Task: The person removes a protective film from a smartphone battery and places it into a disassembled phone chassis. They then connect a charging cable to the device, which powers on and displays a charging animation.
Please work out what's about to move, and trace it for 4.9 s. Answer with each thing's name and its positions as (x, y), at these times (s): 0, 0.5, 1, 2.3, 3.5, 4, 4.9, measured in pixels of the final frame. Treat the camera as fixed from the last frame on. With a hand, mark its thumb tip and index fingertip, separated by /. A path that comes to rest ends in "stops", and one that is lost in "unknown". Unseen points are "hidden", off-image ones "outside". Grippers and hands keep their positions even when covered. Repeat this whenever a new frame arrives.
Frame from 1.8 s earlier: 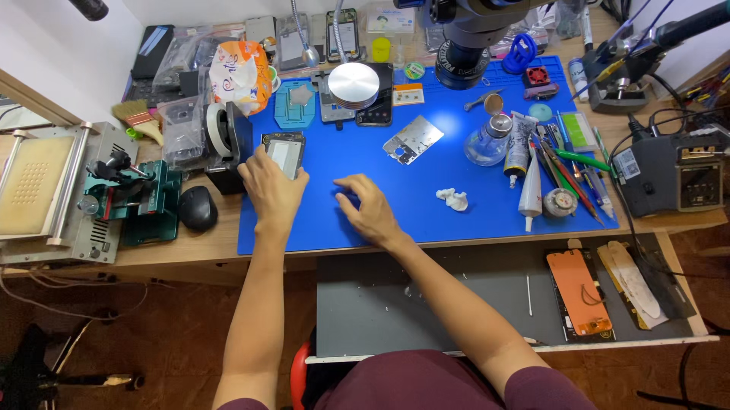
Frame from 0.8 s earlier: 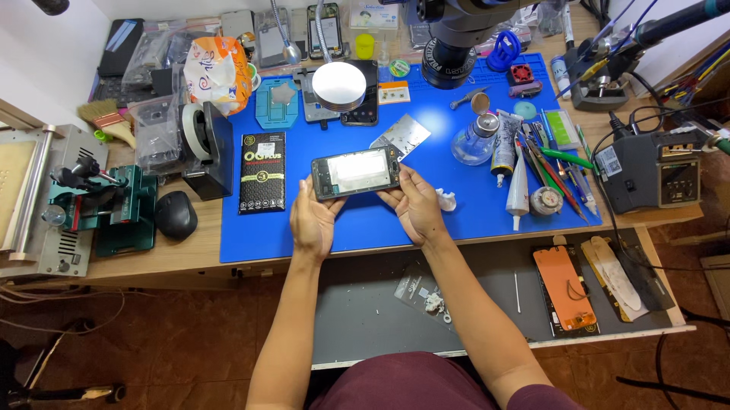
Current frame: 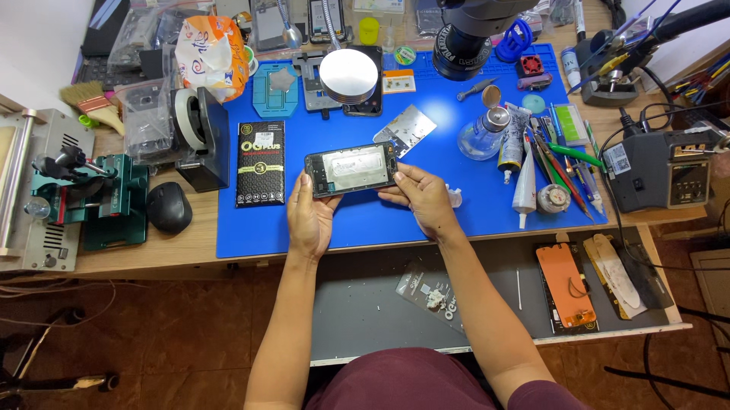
disassembled phone chassis: (351, 169) (350, 171) (358, 190) (393, 248) stops
black OG Plus package: (260, 163) (260, 163) (260, 163) (343, 197) (327, 196) (297, 179) (288, 182)
gold-backed replacement phone screen: hidden hidden hidden hidden (376, 158) (393, 156) (368, 170)
left hand: (305, 179)/(314, 162) (305, 180)/(314, 163) (319, 181)/(329, 167) (346, 200)/(313, 147) (328, 204)/(319, 136) (308, 163)/(296, 133) (359, 180)/(359, 171)
right hand: (397, 178)/(388, 168) (395, 179)/(386, 171) (369, 215)/(373, 158) (363, 194)/(359, 161) (394, 165)/(398, 151) (424, 159)/(425, 149) (403, 183)/(389, 180)

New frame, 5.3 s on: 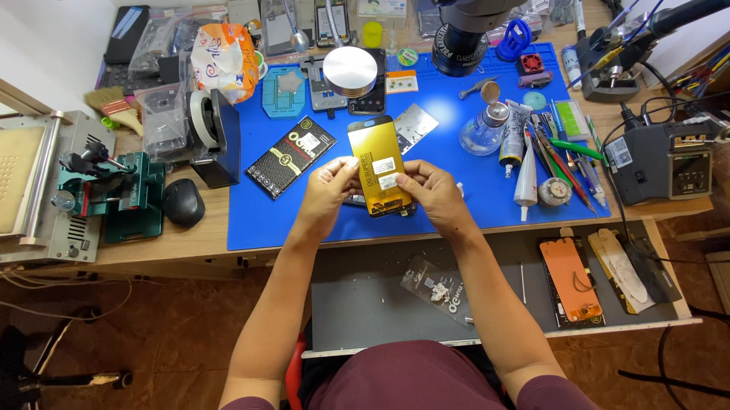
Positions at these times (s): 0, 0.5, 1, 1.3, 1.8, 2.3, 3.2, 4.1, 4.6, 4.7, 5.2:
disassembled phone chassis: (355, 200) (355, 200) (378, 191) (373, 187) stops
gold-backed replacement phone screen: (380, 165) (339, 175) (274, 151) (289, 150) (297, 160) (310, 177) (337, 185) (336, 184) (291, 159) (294, 155) (324, 147)
left hand: (359, 168)/(366, 166) (343, 197)/(353, 153) (258, 164)/(276, 142) (283, 166)/(290, 141) (298, 178)/(297, 155) (338, 206)/(308, 168) (359, 215)/(328, 170) (359, 211)/(327, 166) (278, 176)/(290, 153) (300, 172)/(299, 150) (329, 170)/(341, 176)
right hand: (396, 179)/(391, 173) (377, 182)/(368, 171) (404, 218)/(409, 168) (407, 192)/(410, 168) (410, 175)/(411, 174) (393, 180)/(398, 180) (359, 207)/(360, 202) (380, 213)/(368, 179) (373, 211)/(383, 173) (373, 213)/(385, 177) (374, 206)/(374, 180)

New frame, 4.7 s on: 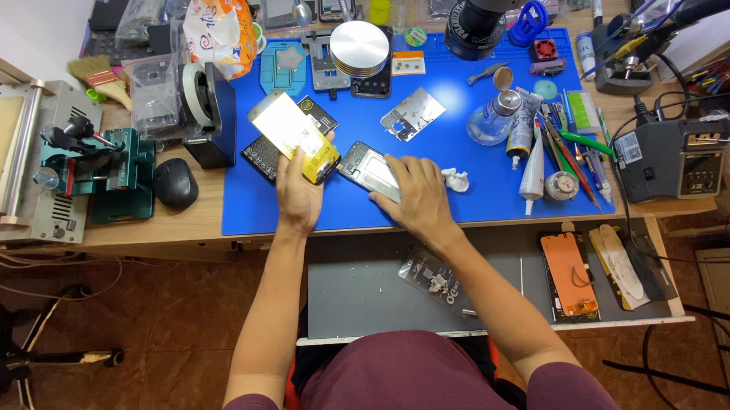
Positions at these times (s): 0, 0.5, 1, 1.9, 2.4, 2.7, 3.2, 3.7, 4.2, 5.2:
gold-backed replacement phone screen: (293, 137) (326, 129) (351, 133) (360, 131) (360, 132) (358, 131) stops
left hand: (299, 156)/(298, 132) (330, 154)/(342, 161) (349, 156)/(357, 140) stops
right hand: (374, 201)/(388, 163) (375, 194)/(377, 166) (371, 182)/(359, 173) (365, 183)/(363, 176) (368, 183)/(363, 177) (366, 183)/(363, 177) (368, 182)/(362, 176) (373, 180)/(362, 177) (369, 179)/(363, 176) (373, 185)/(363, 176)

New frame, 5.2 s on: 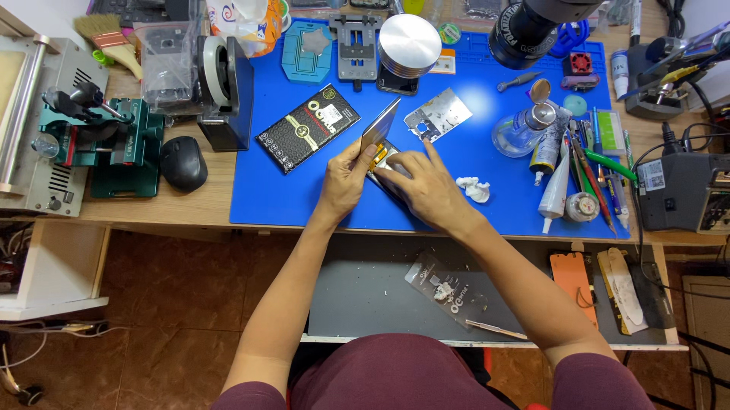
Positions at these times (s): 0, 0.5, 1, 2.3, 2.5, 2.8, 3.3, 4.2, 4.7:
disassembled phone chassis: (392, 175) (393, 177) (394, 176) (394, 176) (393, 176) (390, 173) (391, 173) (412, 207) hidden
gold-backed replacement phone screen: (380, 126) (383, 129) (384, 129) (383, 127) (383, 127) (384, 129) (386, 131) (415, 177) (401, 177)
left hand: (376, 153)/(382, 136) (376, 154)/(383, 139) (377, 154)/(382, 137) (376, 152)/(383, 135) (377, 152)/(383, 135) (376, 154)/(381, 136) (379, 154)/(384, 134) (391, 180)/(413, 161) (353, 180)/(355, 144)
right hand: (392, 186)/(382, 176) (392, 186)/(382, 175) (395, 183)/(383, 176) (396, 178)/(382, 177) (395, 180)/(381, 177) (390, 185)/(377, 177) (393, 181)/(380, 175) (422, 199)/(439, 160) (414, 219)/(433, 179)

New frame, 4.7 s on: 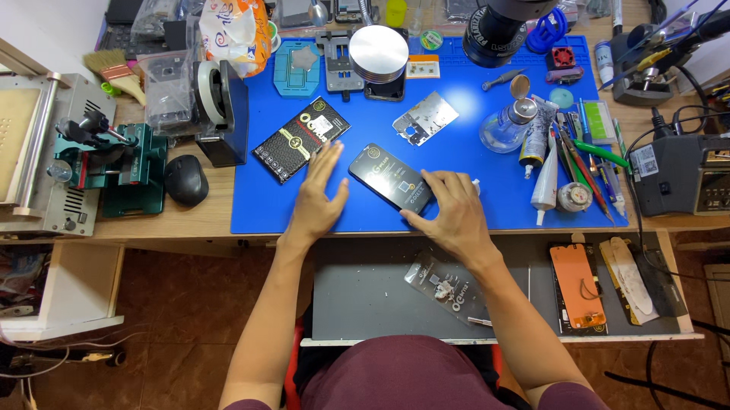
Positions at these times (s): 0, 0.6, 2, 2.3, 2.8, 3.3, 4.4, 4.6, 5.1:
gold-backed replacement phone screen: (391, 179) (389, 177) (377, 179) (376, 180) (367, 174) (364, 151) (368, 164) (372, 162) (396, 155)
left hand: (345, 185)/(344, 150) (330, 179)/(331, 153) (379, 187)/(350, 139) (384, 188)/(350, 141) (363, 176)/(339, 137) (351, 158)/(348, 129) (328, 127)/(377, 129) (334, 124)/(380, 125) (374, 149)/(408, 137)
right hand: (406, 218)/(423, 178) (389, 209)/(411, 164) (402, 173)/(399, 169) (406, 172)/(397, 165) (397, 182)/(393, 161) (377, 202)/(375, 193) (385, 210)/(378, 196) (392, 205)/(383, 192) (410, 193)/(400, 177)

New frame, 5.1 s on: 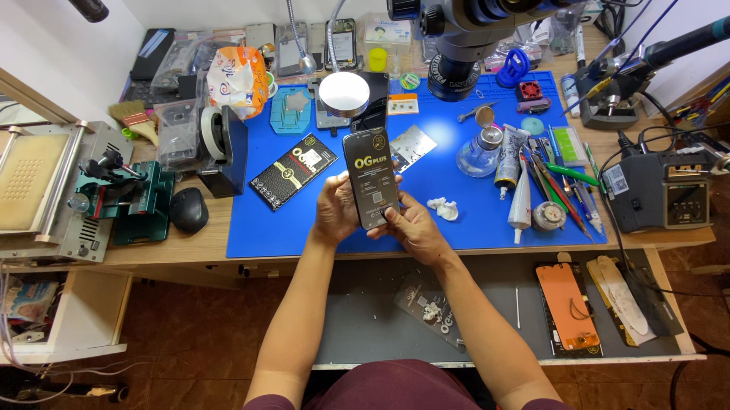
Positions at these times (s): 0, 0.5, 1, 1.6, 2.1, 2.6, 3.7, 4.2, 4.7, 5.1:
gold-backed replacement phone screen: (372, 179) (366, 178) (364, 176) (351, 180) (360, 186) (358, 188) (359, 184) (358, 184) (350, 182) (350, 176)
left hand: (349, 173)/(380, 162) (339, 177)/(377, 156) (337, 173)/(376, 152) (328, 177)/(358, 163) (366, 184)/(343, 150) (365, 190)/(333, 143) (348, 179)/(342, 142) (347, 181)/(342, 143) (310, 168)/(346, 152) (322, 169)/(354, 159)
right hand: (387, 213)/(379, 200) (384, 211)/(375, 202) (385, 204)/(373, 198) (355, 225)/(375, 188) (359, 227)/(360, 206) (367, 230)/(370, 202) (369, 228)/(375, 200) (366, 229)/(375, 200) (351, 224)/(379, 184) (345, 223)/(375, 186)

